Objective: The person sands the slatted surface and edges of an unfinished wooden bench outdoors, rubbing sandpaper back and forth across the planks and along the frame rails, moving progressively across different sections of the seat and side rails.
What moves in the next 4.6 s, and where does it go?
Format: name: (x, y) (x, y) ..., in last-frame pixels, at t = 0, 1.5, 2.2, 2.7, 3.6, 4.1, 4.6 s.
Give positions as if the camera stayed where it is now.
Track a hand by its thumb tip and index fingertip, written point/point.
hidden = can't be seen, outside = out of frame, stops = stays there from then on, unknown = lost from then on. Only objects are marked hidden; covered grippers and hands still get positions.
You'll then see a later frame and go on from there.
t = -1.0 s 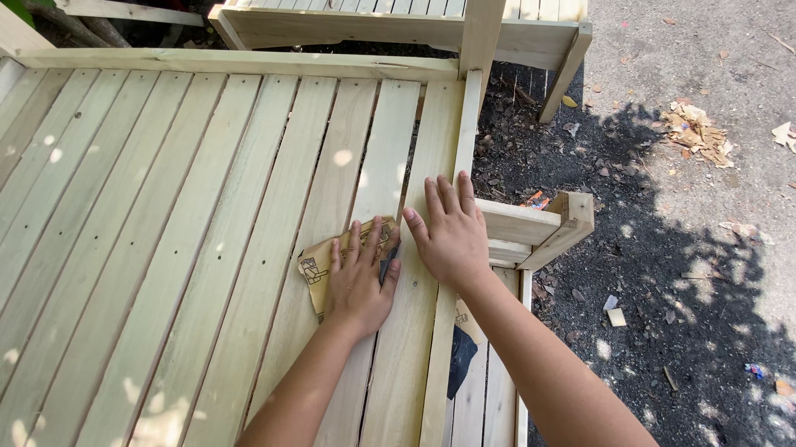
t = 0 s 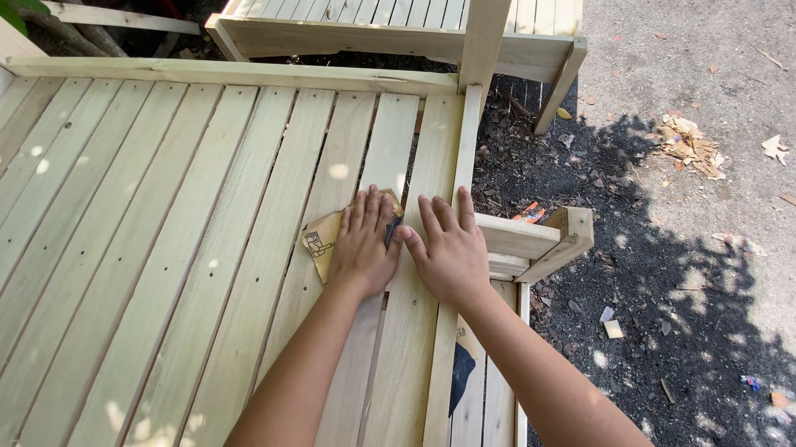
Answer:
folded tan sandpaper sheet: (345, 233) (335, 279) (354, 218) (365, 181) (368, 177) (338, 256) (340, 168)
left hand: (402, 225)/(386, 190) (397, 282)/(394, 238) (414, 223)/(406, 184) (422, 174)/(413, 141) (423, 173)/(418, 143) (400, 261)/(395, 222) (393, 159)/(383, 129)

